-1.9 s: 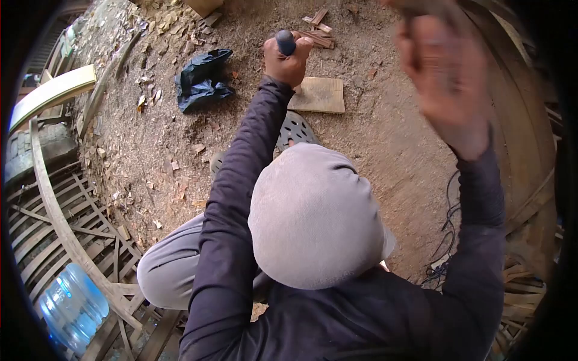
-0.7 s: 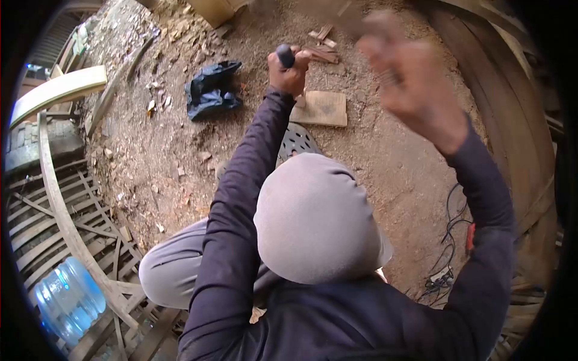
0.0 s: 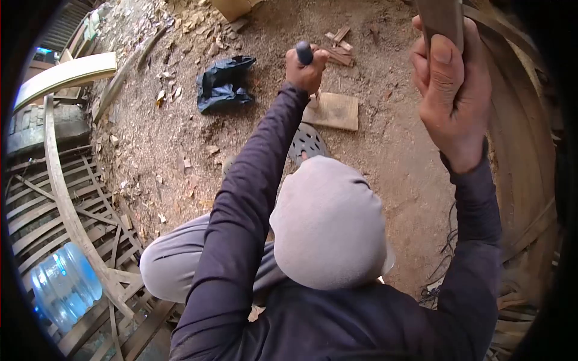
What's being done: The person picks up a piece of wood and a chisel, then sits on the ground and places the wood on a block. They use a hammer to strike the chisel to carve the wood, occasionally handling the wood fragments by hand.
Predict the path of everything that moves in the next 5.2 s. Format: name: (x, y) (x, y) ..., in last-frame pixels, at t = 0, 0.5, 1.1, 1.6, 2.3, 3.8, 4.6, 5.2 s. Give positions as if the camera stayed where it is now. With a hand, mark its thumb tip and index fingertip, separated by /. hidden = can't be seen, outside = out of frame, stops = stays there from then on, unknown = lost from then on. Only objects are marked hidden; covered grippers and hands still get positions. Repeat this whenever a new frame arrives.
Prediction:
claw hammer with wooden handle: (441, 18) (346, 30) (411, 121) (395, 119) stops
chisel with blue handle: (305, 53) (319, 87) (249, 75) (249, 113) (253, 107) (283, 90) (277, 88) (227, 75)
short thick wood piece: (314, 102) (314, 102) (314, 102) (314, 102) (264, 76) (306, 78) (291, 62) (304, 88)
reddish split wood strip: hidden (358, 104) (358, 104) (363, 100) (334, 46) stops
left hand: (325, 52)/(318, 66) (326, 88)/(319, 90) (268, 67)/(263, 77) (261, 115)/(250, 110) (262, 108)/(253, 106) (304, 91)/(300, 89) (301, 86)/(292, 80) (228, 55)/(237, 74)
right hand: (408, 47)/(405, 33) (373, 71)/(374, 58) (417, 142)/(424, 139) (365, 114)/(370, 109) (329, 92)/(332, 79) (305, 108)/(314, 96) (303, 97)/(306, 79) (313, 106)/(309, 95)

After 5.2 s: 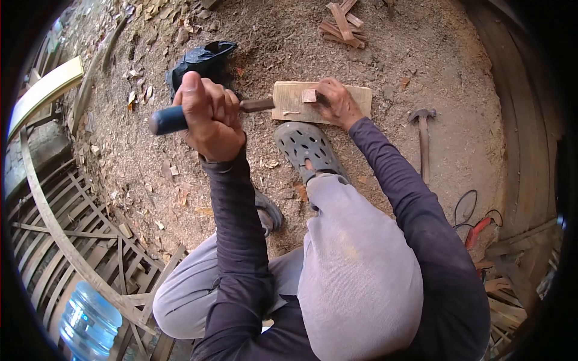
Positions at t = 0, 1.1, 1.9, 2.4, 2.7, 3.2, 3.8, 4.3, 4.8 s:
claw hammer with wooden handle: (424, 140) (424, 140) (429, 146) (429, 138) (462, 147) (478, 290) hidden hidden (455, 249)
chisel with blue handle: (190, 116) (266, 64) (289, 87) (284, 74) (294, 64) (305, 67) (304, 71) (303, 55) (304, 58)
short thick wood piece: (311, 97) (311, 96) (317, 108) (322, 118) stops
left hand: (185, 78)/(206, 106) (296, 35)/(291, 60) (325, 67)/(309, 94) (317, 53)/(316, 70) (326, 51)/(320, 68) (338, 54)/(331, 73) (340, 61)/(331, 79) (334, 41)/(322, 63) (338, 48)/(328, 68)
right hand: (317, 104)/(313, 90) (314, 102)/(312, 89) (406, 131)/(419, 119) (427, 146)/(435, 142) (460, 138)/(446, 133) (438, 155)/(437, 132) (473, 186)/(463, 163) unknown

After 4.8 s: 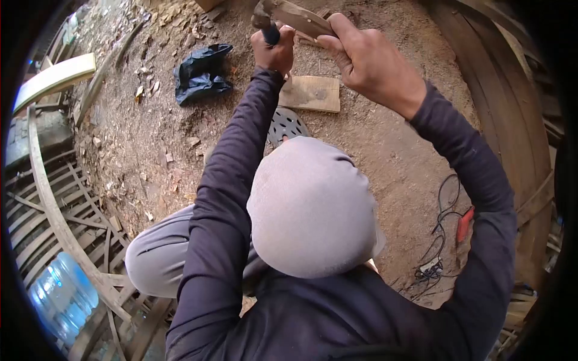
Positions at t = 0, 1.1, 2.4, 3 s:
claw hammer with wooden handle: (298, 18) hidden (369, 106) (369, 106)
chisel with blue handle: (271, 35) (273, 40) (226, 50) (247, 63)
short thick wood piece: (288, 83) (288, 83) (281, 72) (270, 72)
thin wood sliver: hidden hidden (292, 74) (310, 69)
left hand: (290, 27)/(287, 42) (290, 33)/(286, 46) (251, 41)/(247, 49) (264, 58)/(263, 67)
right hand: (334, 32)/(333, 31) (378, 10)/(388, 20) (283, 80)/(285, 73) (312, 60)/(304, 64)

